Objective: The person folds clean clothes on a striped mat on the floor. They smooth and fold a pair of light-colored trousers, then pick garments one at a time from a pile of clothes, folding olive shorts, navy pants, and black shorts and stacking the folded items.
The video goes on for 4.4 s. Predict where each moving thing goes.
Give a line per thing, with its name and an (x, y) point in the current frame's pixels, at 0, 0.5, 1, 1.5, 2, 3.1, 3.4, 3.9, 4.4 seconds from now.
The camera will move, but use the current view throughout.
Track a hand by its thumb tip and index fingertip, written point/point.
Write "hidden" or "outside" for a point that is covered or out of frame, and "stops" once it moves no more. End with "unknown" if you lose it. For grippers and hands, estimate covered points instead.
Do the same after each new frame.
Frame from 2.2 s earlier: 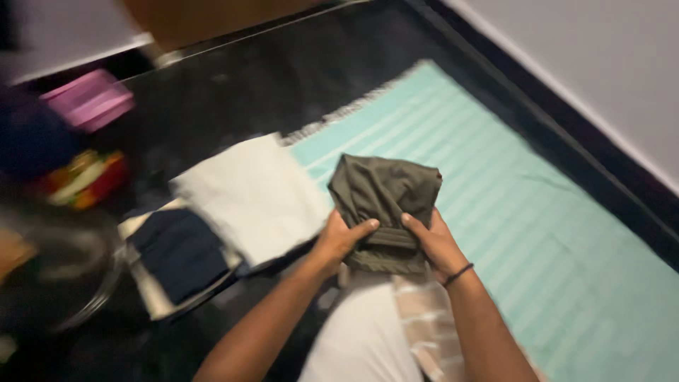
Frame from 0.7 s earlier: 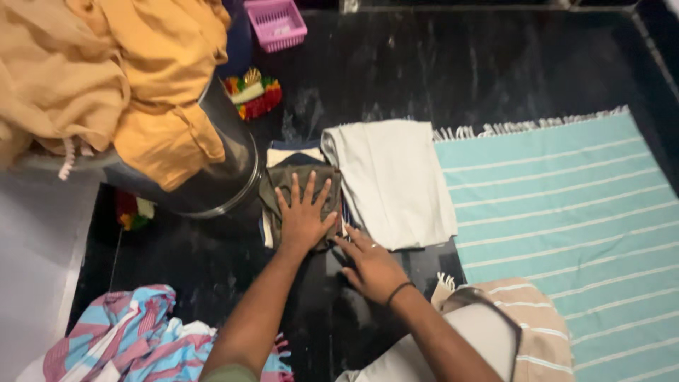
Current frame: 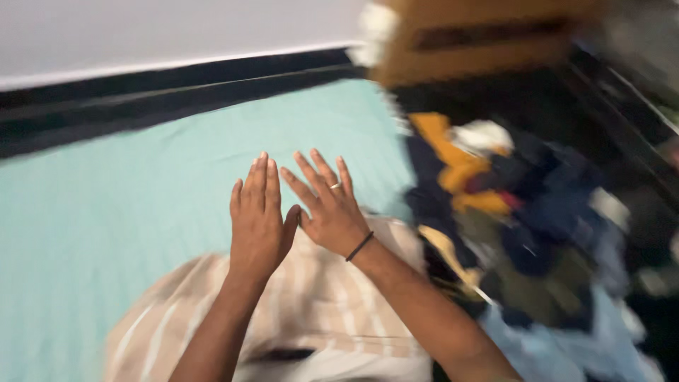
navy pants with white piping: (568, 196) (568, 196) outside (581, 160) (202, 93) (219, 208) (229, 201) (180, 185) (202, 215)
left hand: (295, 209)/(270, 165) (556, 268)/(575, 246) (528, 267)/(543, 248) (533, 255)/(525, 195) (177, 172)/(153, 162) (228, 240)/(220, 218) (224, 221)/(215, 209) (140, 179)/(121, 169) (204, 226)/(208, 200)
right hand: (299, 210)/(285, 173) (590, 292)/(618, 288) (588, 293)/(611, 284) (614, 171)/(640, 166) unknown

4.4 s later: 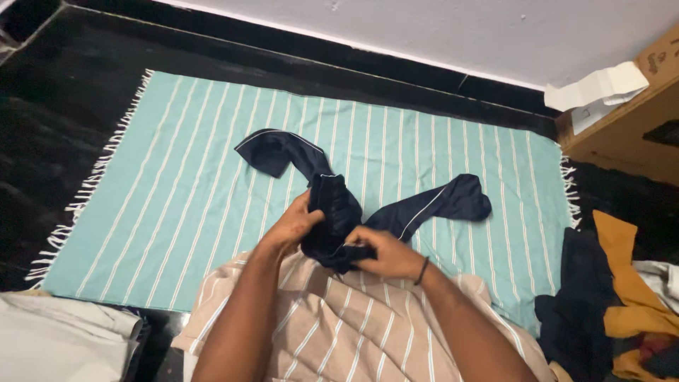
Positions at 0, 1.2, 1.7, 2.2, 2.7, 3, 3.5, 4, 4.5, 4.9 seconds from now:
navy pants with white piping: (345, 212) (391, 192) (423, 84) (360, 64) (351, 132) (368, 145) (366, 204) (367, 206) (369, 207) (363, 206)
left hand: (323, 217)/(333, 189) (431, 157)/(443, 128) outside outside (205, 6)/outside (224, 131)/(220, 107) (273, 220)/(275, 210) (262, 219)/(264, 216) (270, 222)/(271, 217) (286, 233)/(289, 216)
right hand: (357, 260)/(350, 243) (426, 196)/(435, 166) (493, 195)/(496, 179) (475, 204)/(478, 190) (526, 205)/(537, 192) (531, 213)/(529, 202) (489, 235)/(499, 237) (494, 236)/(504, 242) (502, 239)/(514, 243) (484, 237)/(504, 251)

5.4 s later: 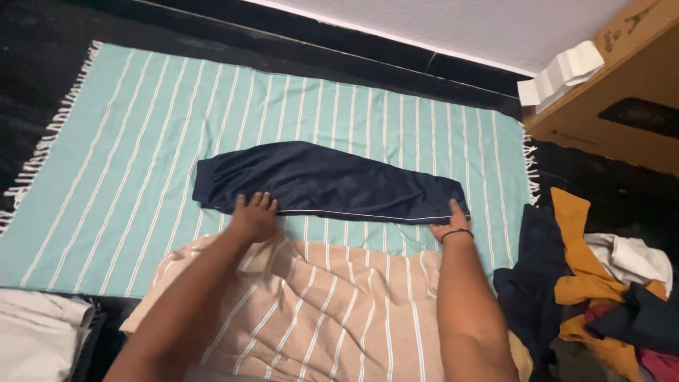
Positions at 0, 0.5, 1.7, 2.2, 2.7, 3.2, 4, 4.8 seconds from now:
navy pants with white piping: (329, 184) (324, 181) (283, 180) (285, 175) (332, 179) (330, 177) (320, 164) outside
left hand: (287, 227)/(283, 195) (404, 234)/(390, 199) (225, 183)/(183, 184) (215, 163)/(190, 162) (325, 230)/(323, 185) (310, 196)/(303, 179) (278, 161)/(283, 163) outside
right hand: (452, 196)/(445, 196) (451, 188)/(451, 185) (313, 225)/(322, 189) (303, 208)/(304, 187) (363, 185)/(366, 183) (348, 190)/(382, 178) (341, 166)/(349, 156) outside

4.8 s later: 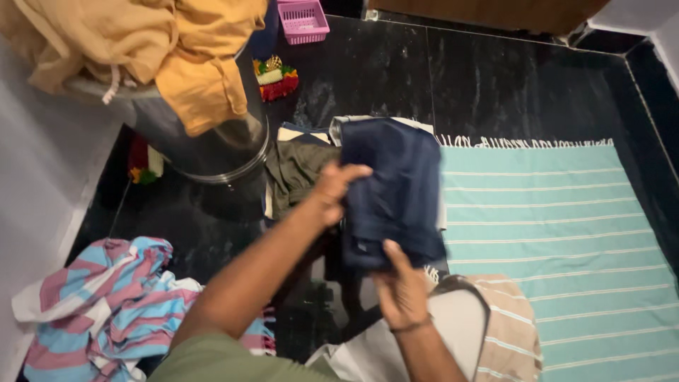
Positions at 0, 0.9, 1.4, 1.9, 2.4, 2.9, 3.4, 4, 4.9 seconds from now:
navy pants with white piping: (390, 193) (298, 163) hidden hidden hidden hidden hidden hidden hidden
left hand: (366, 175)/(369, 160) (316, 208)/(319, 175) outside outside outside unknown
right hand: (388, 250)/(390, 237) (380, 254)/(371, 244) outside outside unknown

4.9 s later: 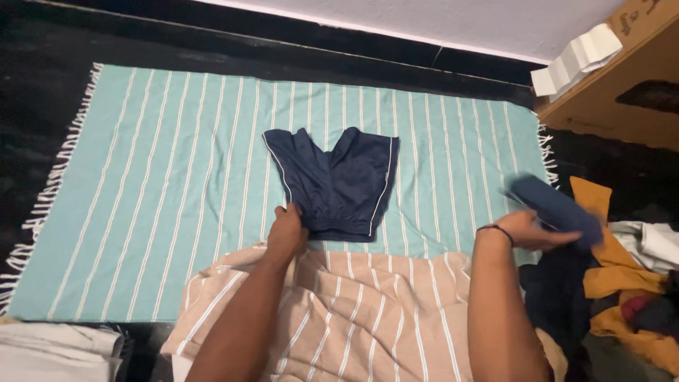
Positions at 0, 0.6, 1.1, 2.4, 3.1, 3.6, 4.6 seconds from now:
navy shorts with white piping: (333, 184) (334, 172) (342, 186) (360, 205) (352, 198) (363, 198) (369, 197)
small blue cloth: (554, 209) (586, 252) stops
left hand: (301, 231)/(295, 211) (304, 202)/(303, 192) (299, 183)/(294, 149) (381, 173)/(415, 151) (275, 174)/(282, 174) (300, 210)/(309, 204) (321, 202)/(298, 192)
right hand: (519, 208)/(554, 219) (378, 207)/(376, 190) (391, 192)/(377, 179) (383, 220)/(382, 205) (404, 200)/(416, 191) (414, 214)/(411, 209) (332, 209)/(344, 179)

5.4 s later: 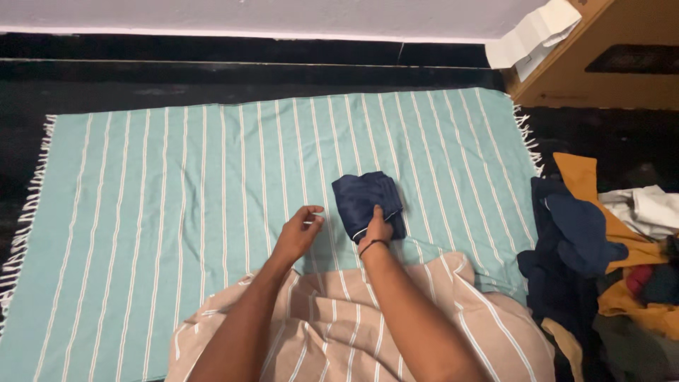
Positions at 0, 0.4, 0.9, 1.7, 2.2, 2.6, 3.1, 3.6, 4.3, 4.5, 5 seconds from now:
navy shorts with white piping: (368, 204) (364, 206) (372, 196) outside outside outside outside hidden hidden hidden hidden
dark slate-blue garment: (663, 284) (663, 284) (663, 284) (663, 284) (663, 284) (663, 284) (663, 284) (663, 284) (663, 284) (663, 284) outside
left hand: (321, 220)/(320, 212) (334, 215)/(328, 201) (357, 183)/(359, 189) outside outside outside outside outside (642, 363)/(653, 342) (612, 334)/(615, 313) (613, 327)/(613, 309)
right hand: (378, 207)/(381, 214) (351, 202)/(361, 178) (359, 193)/(367, 170) outside outside outside outside outside outside outside outside

